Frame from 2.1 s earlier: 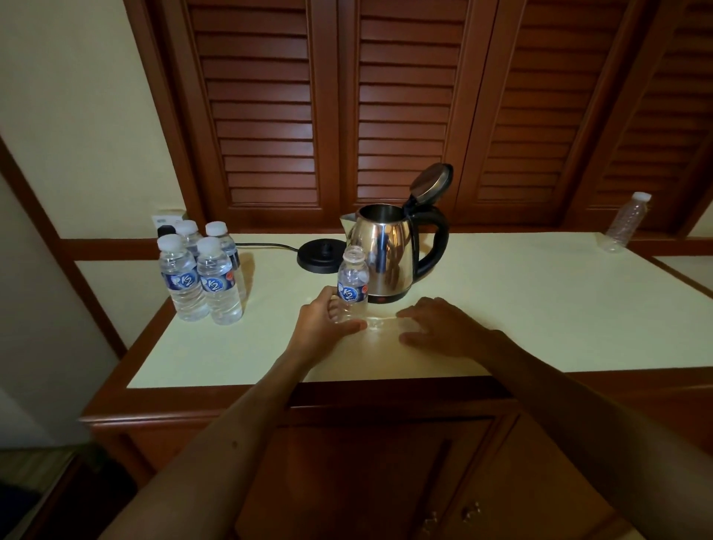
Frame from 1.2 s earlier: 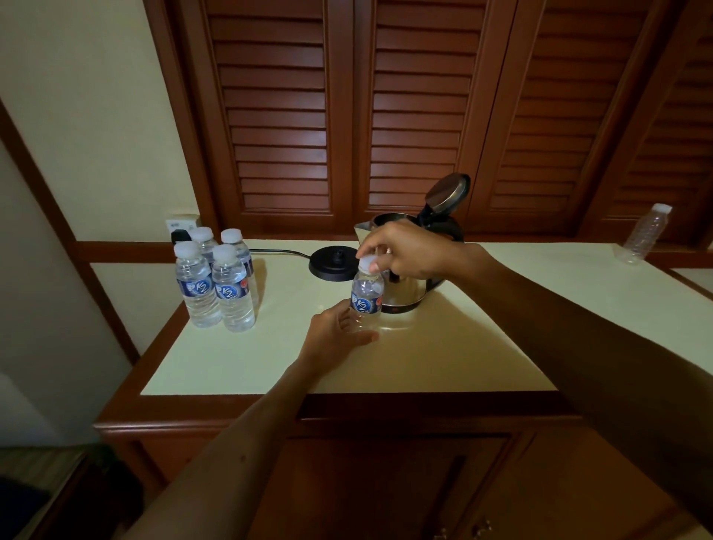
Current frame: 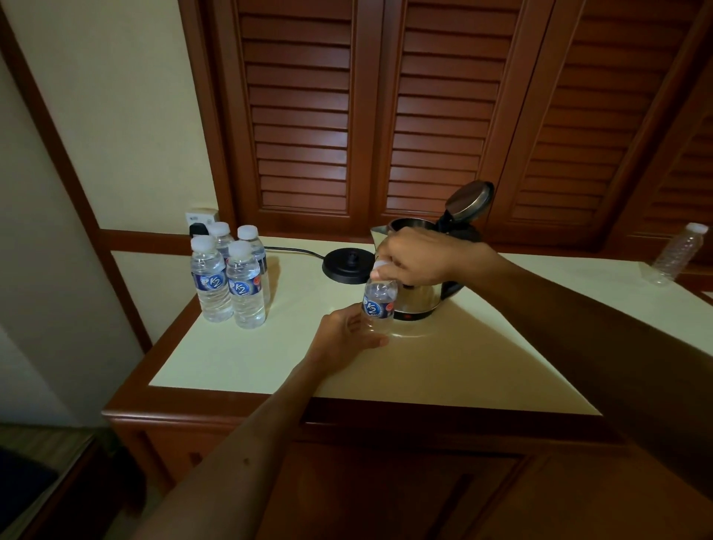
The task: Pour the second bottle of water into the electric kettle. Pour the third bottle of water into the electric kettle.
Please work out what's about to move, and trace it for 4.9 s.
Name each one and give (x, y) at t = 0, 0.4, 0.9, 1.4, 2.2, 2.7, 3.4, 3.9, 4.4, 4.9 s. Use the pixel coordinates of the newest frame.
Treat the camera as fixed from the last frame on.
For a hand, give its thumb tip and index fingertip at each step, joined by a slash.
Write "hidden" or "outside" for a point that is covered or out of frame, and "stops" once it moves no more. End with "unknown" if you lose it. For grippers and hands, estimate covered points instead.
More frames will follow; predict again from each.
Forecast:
clear water bottle with blue label: (379, 304) (379, 302) (512, 304) (698, 299) outside outside (706, 269) stops
white bottle cap: (383, 267) (386, 268) (528, 273) outside outside outside outside stops
clear water bottle with blue label: (246, 286) (246, 286) (246, 286) (246, 286) (246, 286) (246, 286) (246, 286) (246, 286) (250, 284) (333, 300)
white bottle cap: (239, 248) (239, 248) (239, 248) (239, 248) (239, 248) (239, 248) (239, 248) (239, 248) (243, 246) (334, 263)
left hand: (386, 337)/(379, 315) (386, 345)/(379, 316) (434, 330)/(431, 302) (572, 315)/(567, 298) (614, 301)/(588, 285) (615, 300)/(586, 290) (505, 344)/(504, 345) (300, 340)/(302, 339) (276, 301)/(248, 299) (345, 328)/(324, 313)
right hand: (370, 272)/(394, 273) (376, 315)/(381, 283) (496, 310)/(507, 291) (668, 306)/(690, 288) (689, 281)/(704, 271) (688, 287)/(706, 279) (532, 335)/(532, 320) (392, 354)/(397, 331) stops

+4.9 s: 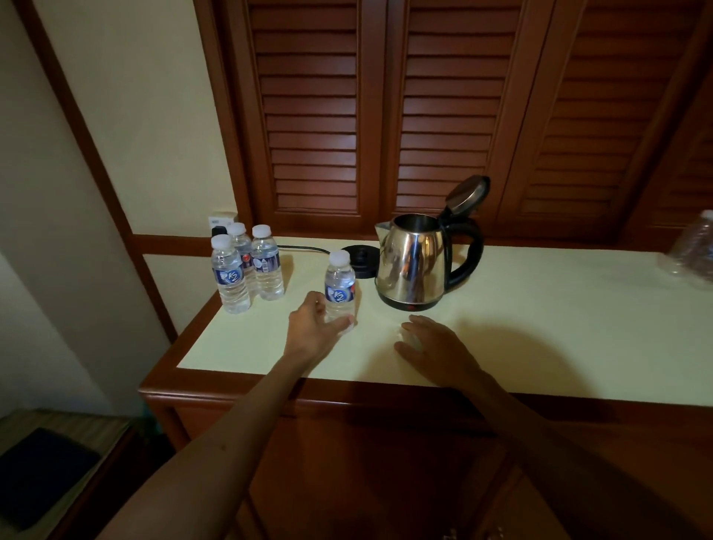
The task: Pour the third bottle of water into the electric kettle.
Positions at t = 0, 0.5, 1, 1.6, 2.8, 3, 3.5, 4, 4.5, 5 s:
clear water bottle with blue label: (340, 292) (381, 303) (381, 305) (381, 305) (380, 306) (379, 304) (373, 277) (368, 229) (369, 224) (368, 220)
white bottle cap: (340, 257) (384, 268) (381, 268) (382, 266) hidden hidden (427, 335) stops
left hand: (351, 317)/(332, 303) (394, 342)/(379, 309) (389, 345)/(380, 319) (391, 342)/(377, 317) (391, 340)/(377, 312) (392, 342)/(379, 311) (384, 304)/(374, 289) (367, 257)/(349, 241) (354, 248)/(343, 217) (350, 238)/(348, 206)
right hand: (396, 344)/(403, 325) (405, 263)/(401, 268) (371, 273)/(376, 271) (371, 270)/(385, 275) (423, 337)/(425, 330) (443, 319)/(445, 309) (464, 329)/(461, 314) stops

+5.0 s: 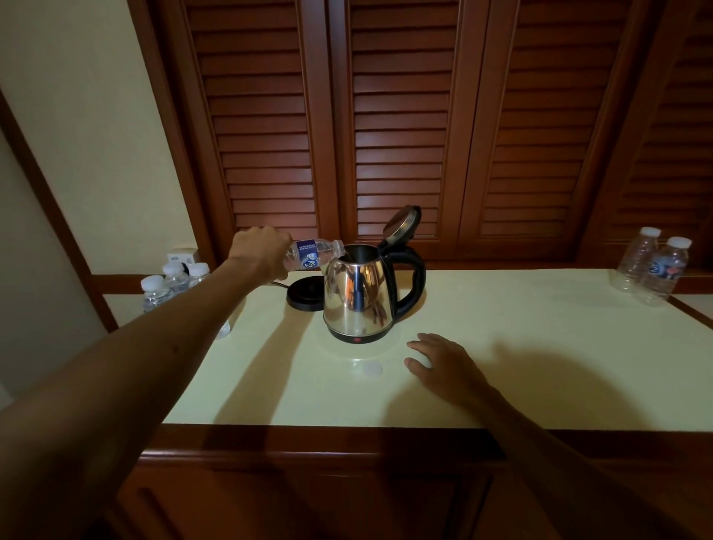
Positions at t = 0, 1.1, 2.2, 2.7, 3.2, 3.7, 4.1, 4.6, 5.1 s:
clear water bottle with blue label: (305, 254) (309, 245) (316, 235) (322, 233) (316, 256) (324, 326) stops
white bottle cap: (373, 369) (373, 369) (373, 369) (373, 369) (373, 369) (373, 369) (373, 369) (357, 305) (321, 295)
left hand: (285, 273)/(284, 241) (283, 254)/(290, 226) (299, 240)/(307, 211) (305, 235)/(320, 203) (309, 286)/(295, 260) (342, 357)/(326, 329) (341, 361)/(324, 332) stops
right hand: (408, 359)/(409, 342) (409, 358)/(410, 343) (409, 357)/(410, 343) (409, 357)/(410, 343) (410, 358)/(410, 343) (410, 358)/(409, 345) (393, 352)/(395, 354) (349, 309)/(345, 299) (318, 298)/(306, 287)

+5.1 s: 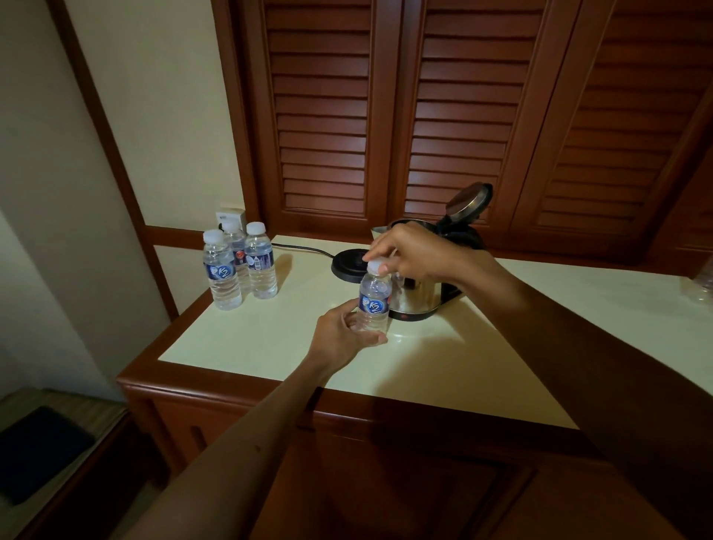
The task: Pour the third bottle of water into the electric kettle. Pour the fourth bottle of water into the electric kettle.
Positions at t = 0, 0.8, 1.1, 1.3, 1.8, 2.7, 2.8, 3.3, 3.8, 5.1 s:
clear water bottle with blue label: (374, 302) (374, 299) (373, 299) (376, 300) (375, 298) (500, 305) (549, 312) outside outside outside
white bottle cap: (378, 267) (377, 262) (375, 261) (380, 263) (377, 263) (506, 277) (557, 283) outside outside outside
left hand: (387, 339)/(375, 307) (387, 336)/(377, 310) (387, 334)/(377, 308) (388, 334)/(378, 307) (386, 334)/(377, 308) (416, 330)/(418, 320) (457, 334)/(460, 321) (651, 338)/(641, 324) (670, 332)/(638, 312) (596, 348)/(581, 333)
right hand: (377, 269)/(364, 257) (369, 268)/(368, 269) (358, 265)/(368, 261) (372, 268)/(366, 261) (369, 267)/(366, 259) (478, 315)/(492, 294) (521, 322)/(540, 299) outside outside (617, 349)/(615, 333)

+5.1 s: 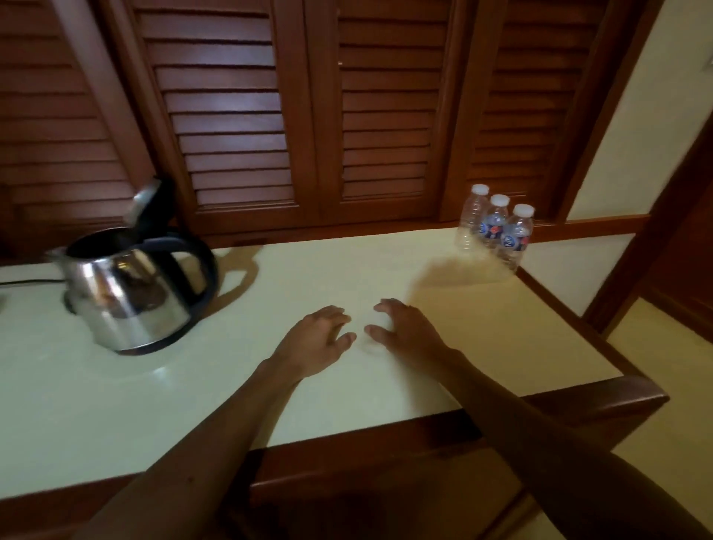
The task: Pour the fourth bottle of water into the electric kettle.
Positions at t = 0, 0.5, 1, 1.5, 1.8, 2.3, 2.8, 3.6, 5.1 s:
clear water bottle with blue label: outside outside outside outside outside (37, 371) (37, 370) (38, 367) (44, 363)
white bottle cap: outside outside outside outside outside outside outside outside (107, 400)
left hand: (351, 330)/(348, 313) (6, 443)/(24, 424) outside outside outside (56, 423)/(47, 371) (58, 414)/(56, 365) (59, 410)/(62, 365) (61, 408)/(58, 352)
right hand: (367, 327)/(375, 307) (92, 412)/(121, 378) (37, 417)/(67, 383) (40, 414)/(70, 381) (38, 419)/(70, 382) outside/(22, 313) outside/(6, 325) outside/(5, 329) (125, 395)/(150, 387)

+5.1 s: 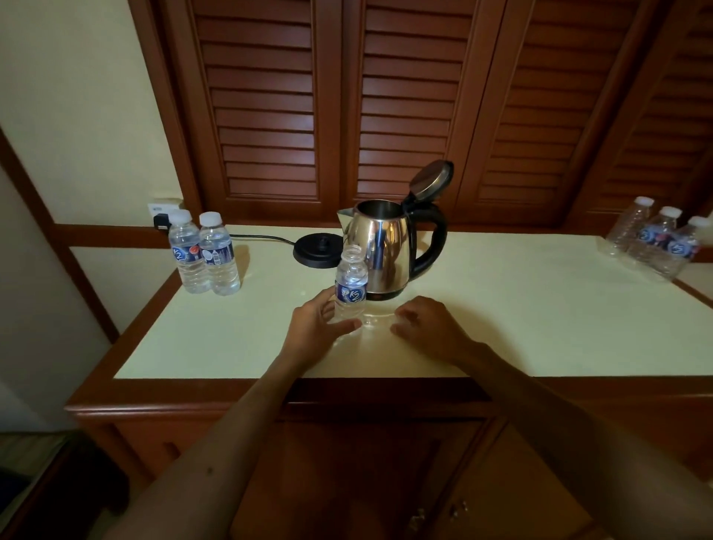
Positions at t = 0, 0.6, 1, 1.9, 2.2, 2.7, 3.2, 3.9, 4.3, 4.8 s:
clear water bottle with blue label: (351, 289) (345, 291) (341, 287) (334, 218) (333, 215) (333, 211) (333, 208) stops
left hand: (360, 324)/(347, 285) (359, 324)/(338, 292) (356, 319)/(340, 286) (321, 249)/(307, 224) (307, 244)/(302, 214) (313, 240)/(309, 201) (315, 235)/(314, 193) (310, 230)/(315, 189) (307, 227)/(312, 189) (308, 221)/(316, 184)
right hand: (393, 324)/(400, 323) (435, 322)/(433, 305) stops

